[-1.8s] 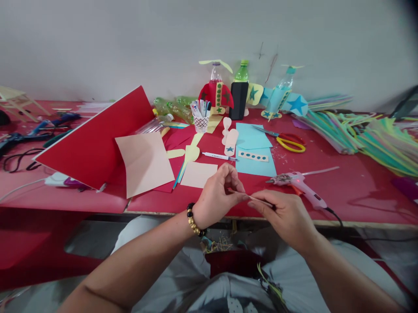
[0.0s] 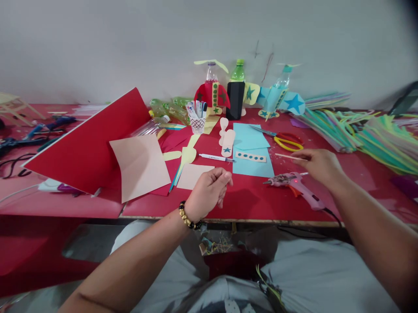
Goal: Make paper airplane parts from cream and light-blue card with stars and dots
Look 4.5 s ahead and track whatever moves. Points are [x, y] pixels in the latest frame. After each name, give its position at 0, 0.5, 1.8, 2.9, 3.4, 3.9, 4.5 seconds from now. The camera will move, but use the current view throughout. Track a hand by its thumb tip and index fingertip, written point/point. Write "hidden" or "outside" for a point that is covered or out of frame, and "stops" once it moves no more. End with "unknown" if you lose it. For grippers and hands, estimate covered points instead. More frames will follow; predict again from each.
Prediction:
thin rolled cream paper tube: [290, 157] [289, 156] [241, 180] [232, 187] stops
left hand: [232, 172]/[231, 186] [242, 184]/[236, 191] [248, 185]/[244, 188] [224, 173]/[225, 177] [228, 194]/[225, 199] [241, 249]/[237, 251] [201, 242]/[218, 242]
right hand: [291, 159]/[292, 156] [293, 154]/[298, 158] [243, 176]/[259, 192] [277, 197]/[281, 202] [267, 210]/[274, 223] [241, 276]/[240, 280] [231, 277]/[222, 242]

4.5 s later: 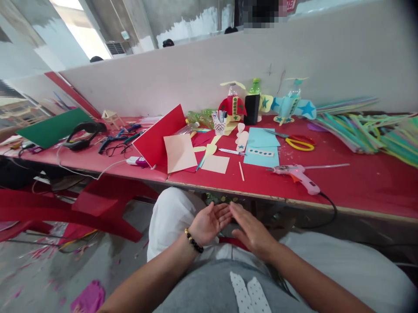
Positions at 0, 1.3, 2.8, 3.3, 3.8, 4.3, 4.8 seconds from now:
small cream card rectangle: [216, 163] [216, 163] [216, 163] [216, 163] [216, 165] [241, 196] [242, 214]
left hand: [215, 202]/[226, 204] [224, 205]/[233, 210] [224, 208]/[231, 214] [217, 166]/[216, 161] [227, 157]/[223, 155] [240, 179]/[236, 183] [234, 189]/[236, 193]
right hand: [235, 230]/[231, 209] [233, 213]/[232, 215] [231, 216]/[230, 213] [233, 223]/[237, 224] [235, 210]/[239, 217] [248, 184]/[247, 184] [246, 195]/[241, 192]

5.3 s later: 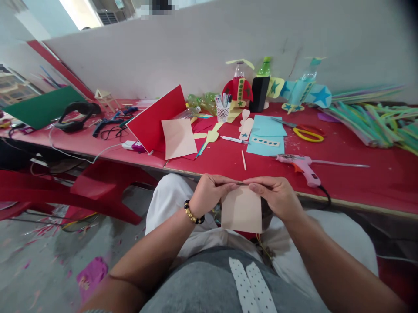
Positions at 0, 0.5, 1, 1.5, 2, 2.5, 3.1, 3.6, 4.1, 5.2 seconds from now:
small cream card rectangle: [242, 208] [241, 208] [245, 208] [246, 207] [240, 207] [240, 209] [238, 209] [239, 205] [239, 207] [247, 190]
left hand: [238, 185]/[240, 183] [241, 189]/[241, 186] [241, 188]/[241, 188] [243, 189]/[242, 185] [240, 187]/[239, 188] [238, 189]/[237, 187] [238, 191]/[236, 188] [240, 191]/[238, 187] [239, 191]/[239, 190] [247, 173]/[245, 170]
right hand: [249, 186]/[243, 183] [246, 188]/[243, 188] [250, 187]/[246, 188] [251, 187]/[248, 187] [249, 187]/[243, 189] [244, 188]/[240, 187] [243, 191]/[240, 188] [243, 189]/[240, 190] [242, 191]/[239, 193] [250, 173]/[247, 169]

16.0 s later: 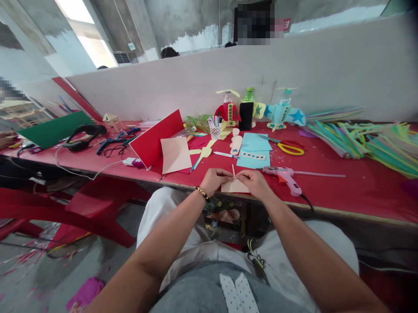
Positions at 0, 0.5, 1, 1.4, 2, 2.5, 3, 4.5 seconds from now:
left hand: [235, 179]/[234, 176] [236, 179]/[234, 176] [237, 180]/[233, 177] [236, 179]/[234, 176] [236, 180]/[234, 177] [236, 180]/[234, 177] [235, 180]/[233, 177] [238, 183]/[234, 185]

